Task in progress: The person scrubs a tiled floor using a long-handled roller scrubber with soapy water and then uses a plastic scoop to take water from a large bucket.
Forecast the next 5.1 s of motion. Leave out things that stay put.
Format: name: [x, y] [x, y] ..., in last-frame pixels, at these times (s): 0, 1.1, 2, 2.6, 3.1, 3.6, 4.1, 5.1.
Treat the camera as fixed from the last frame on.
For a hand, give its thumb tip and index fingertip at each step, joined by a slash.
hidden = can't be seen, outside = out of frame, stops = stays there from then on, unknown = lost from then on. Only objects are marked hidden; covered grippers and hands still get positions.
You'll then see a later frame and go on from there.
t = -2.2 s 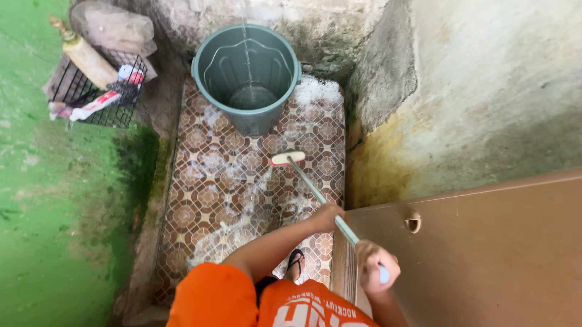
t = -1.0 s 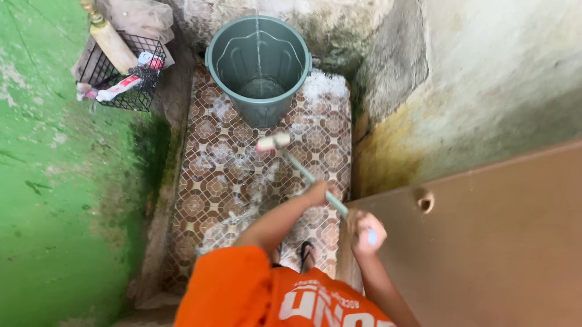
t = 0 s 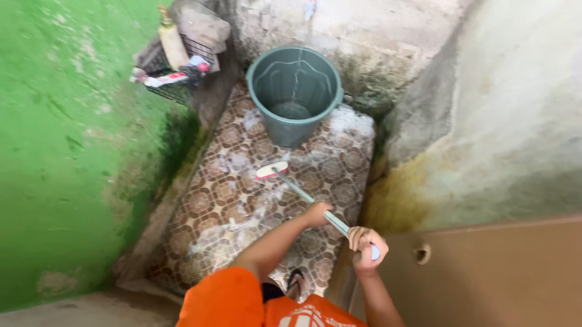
long-handled floor scrub brush: [306, 196] [261, 146] [265, 137] [276, 132] [285, 144] [282, 132] [278, 142] [237, 125]
left hand: [332, 215]/[333, 211] [292, 178]/[294, 175] [298, 167]/[299, 164] [309, 160]/[306, 158] [313, 167]/[315, 164] [313, 166]/[314, 163] [312, 169]/[311, 164] [268, 150]/[265, 145]
right hand: [367, 233]/[358, 240] [304, 167]/[302, 176] [319, 158]/[315, 163] [334, 142]/[333, 152] [349, 154]/[345, 164] [339, 147]/[337, 155] [333, 159]/[333, 167] [269, 141]/[266, 149]

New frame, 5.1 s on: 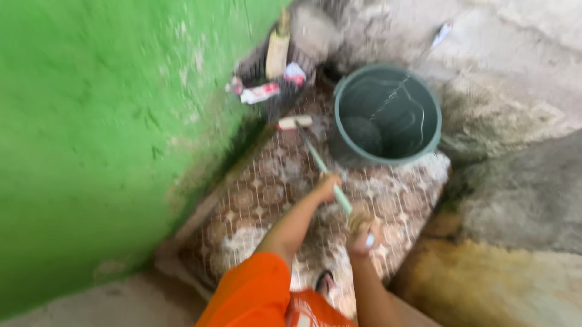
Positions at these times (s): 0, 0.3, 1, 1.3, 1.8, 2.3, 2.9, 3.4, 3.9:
long-handled floor scrub brush: [322, 167] [290, 191] [317, 201] [324, 219] [328, 239] [351, 228] [359, 261] [402, 298] [427, 299]
left hand: [338, 195]/[337, 190] [329, 209]/[324, 207] [348, 222]/[345, 220] [351, 233]/[346, 231] [352, 242]/[352, 240] [370, 248]/[371, 244] [357, 293]/[358, 286] [399, 318]/[399, 317] [412, 316]/[412, 315]
right hand: [361, 218]/[355, 225] [376, 227]/[374, 237] [394, 263]/[394, 265] [405, 283]/[399, 288] [428, 297]/[424, 304] [449, 308]/[440, 316] outside outside outside

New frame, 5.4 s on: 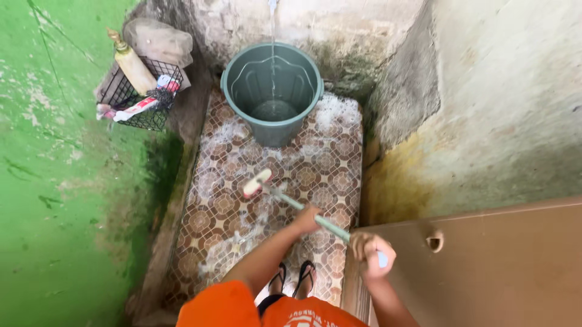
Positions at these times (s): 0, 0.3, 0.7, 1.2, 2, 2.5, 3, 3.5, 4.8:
long-handled floor scrub brush: [296, 204] [310, 201] [312, 196] [316, 218] outside outside outside outside [242, 325]
left hand: [324, 223]/[324, 216] [333, 224]/[333, 221] [333, 220]/[331, 219] [337, 239]/[335, 239] outside outside outside [266, 326]/[263, 318] [280, 301]/[279, 296]
right hand: [371, 238]/[367, 250] [370, 258]/[364, 270] [357, 257]/[351, 269] [363, 302]/[355, 307] outside outside outside outside outside

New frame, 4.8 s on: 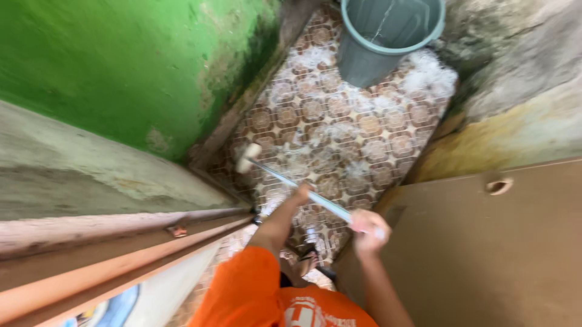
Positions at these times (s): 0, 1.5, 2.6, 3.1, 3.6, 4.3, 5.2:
long-handled floor scrub brush: [291, 183] [297, 181] [283, 177] [302, 235] [304, 283] [320, 311] [348, 306]
left hand: [317, 192]/[317, 189] [327, 189]/[326, 187] [309, 182]/[308, 189] [323, 248]/[325, 238] [321, 293]/[324, 289] [336, 324]/[335, 322] [367, 321]/[361, 317]
right hand: [374, 224]/[364, 231] [370, 241]/[364, 250] [342, 244]/[335, 250] outside outside outside outside

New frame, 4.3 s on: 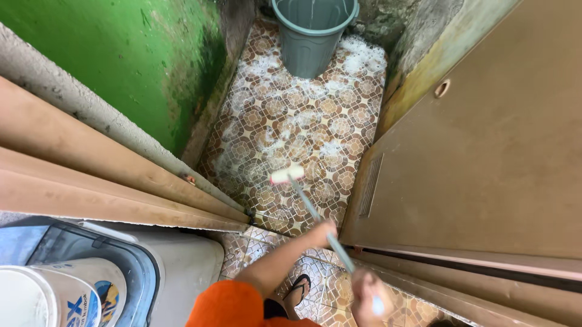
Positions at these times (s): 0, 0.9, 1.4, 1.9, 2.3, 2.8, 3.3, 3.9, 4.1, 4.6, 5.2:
long-handled floor scrub brush: [316, 216] [337, 200] [351, 230] [285, 206] [289, 211] [300, 218] [320, 211] [334, 213] [339, 207] [331, 220] [336, 219]
left hand: [337, 238]/[336, 237] [360, 222]/[355, 222] [369, 257]/[362, 252] [306, 219]/[307, 212] [310, 226]/[310, 223] [323, 233]/[325, 230] [338, 225]/[337, 225] [350, 231]/[348, 230] [355, 232]/[348, 228] [346, 229]/[346, 230] [351, 235]/[351, 234]
right hand: [364, 291]/[358, 293] [381, 256]/[376, 268] [411, 302]/[405, 313] [346, 254]/[349, 260] [341, 270]/[342, 281] [356, 283]/[354, 294] [354, 282]/[351, 292] [366, 270]/[369, 282] [377, 271]/[373, 278] [357, 262]/[359, 272] [363, 286]/[367, 294]

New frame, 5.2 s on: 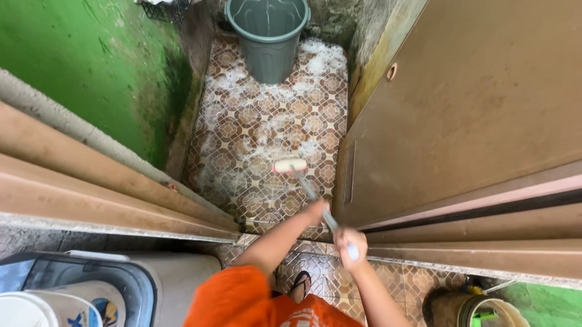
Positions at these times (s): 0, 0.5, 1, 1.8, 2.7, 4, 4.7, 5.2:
long-handled floor scrub brush: [312, 194] [333, 200] [334, 201] [283, 194] [237, 179] [277, 183] [314, 194] [326, 189]
left hand: [332, 209]/[331, 209] [349, 223]/[348, 221] [351, 229]/[350, 229] [303, 208]/[305, 206] [266, 190]/[264, 184] [302, 201]/[303, 199] [332, 215]/[331, 214] [347, 213]/[342, 210]
right hand: [338, 241]/[343, 249] [366, 241]/[365, 251] [362, 257]/[362, 265] [325, 237]/[332, 243] [282, 200]/[286, 204] [320, 225]/[320, 235] [345, 247]/[342, 257] [359, 241]/[355, 249]

